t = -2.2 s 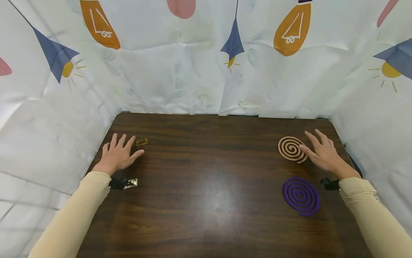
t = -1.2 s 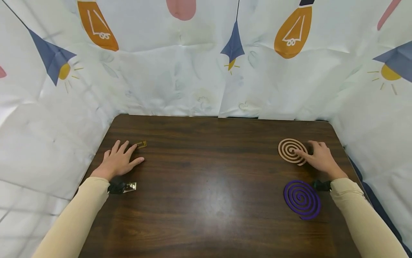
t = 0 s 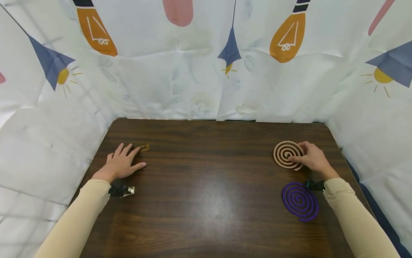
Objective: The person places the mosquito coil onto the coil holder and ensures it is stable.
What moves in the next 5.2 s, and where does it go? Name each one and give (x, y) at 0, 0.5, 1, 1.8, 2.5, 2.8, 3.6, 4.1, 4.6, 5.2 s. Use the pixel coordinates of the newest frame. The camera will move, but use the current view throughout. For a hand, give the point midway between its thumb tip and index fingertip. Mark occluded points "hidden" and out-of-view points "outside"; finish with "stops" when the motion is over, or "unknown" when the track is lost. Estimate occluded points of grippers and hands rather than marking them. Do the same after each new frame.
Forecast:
tan spiral mosquito coil: (288, 155) (288, 153) (287, 153) (293, 149) (289, 145) (288, 145) (278, 143) (272, 143) (264, 144) (255, 143)
small brass-colored coil holder: (144, 148) (147, 147) (150, 147) (162, 146) (173, 145) (178, 145) (190, 146) (197, 147) hidden hidden
left hand: (134, 156) (137, 156) (140, 155) (152, 153) (165, 152) (169, 153) (181, 154) (188, 153) unknown
right hand: (289, 153) (288, 150) (287, 148) (292, 143) (288, 142) (286, 141) (276, 139) (269, 138) (261, 138) (251, 138)

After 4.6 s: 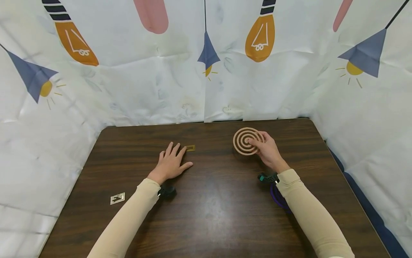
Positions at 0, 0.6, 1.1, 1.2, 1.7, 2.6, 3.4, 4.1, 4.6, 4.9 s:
tan spiral mosquito coil: (248, 141) (239, 142) (233, 142) (232, 142) (227, 143) (221, 143) (217, 144) (213, 142) (210, 143) (210, 144)
right hand: (246, 136) (236, 137) (229, 137) (228, 137) (223, 138) (217, 138) (212, 139) (209, 138) (205, 139) (205, 139)

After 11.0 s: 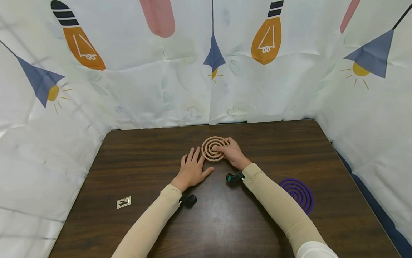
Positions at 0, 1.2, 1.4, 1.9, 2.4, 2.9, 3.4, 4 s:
right hand: (210, 144) (213, 142) (215, 142) (222, 141) (230, 140) (240, 140) (250, 140) (268, 142)

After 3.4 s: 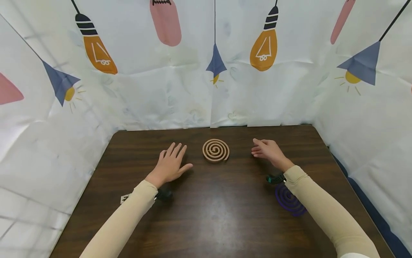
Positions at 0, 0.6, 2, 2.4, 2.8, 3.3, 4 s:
small shiny silver coil holder: (126, 199) (126, 199) (126, 199) (126, 199) (126, 199) (129, 196) (138, 191)
right hand: (249, 141) (265, 144) (286, 170) (289, 176) (291, 180) (291, 185) (290, 189)

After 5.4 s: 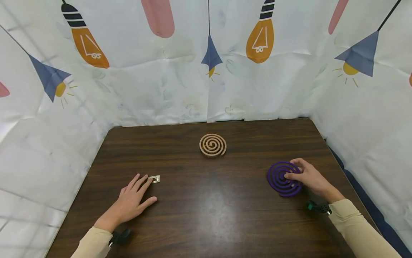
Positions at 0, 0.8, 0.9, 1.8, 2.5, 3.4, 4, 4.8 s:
purple spiral mosquito coil: (285, 178) (282, 173) (281, 172) (268, 166) (257, 162) (247, 162) (235, 162) (224, 164)
small shiny silver coil holder: (154, 179) (164, 175) (165, 175) (180, 171) (191, 168) (201, 169) (206, 171) (212, 170)
left hand: (146, 190) (156, 185) (158, 185) (173, 181) (185, 177) (194, 179) (201, 180) (206, 180)
right hand: (283, 172) (277, 168) (276, 166) (264, 160) (252, 156) (240, 157) (228, 157) (218, 158)

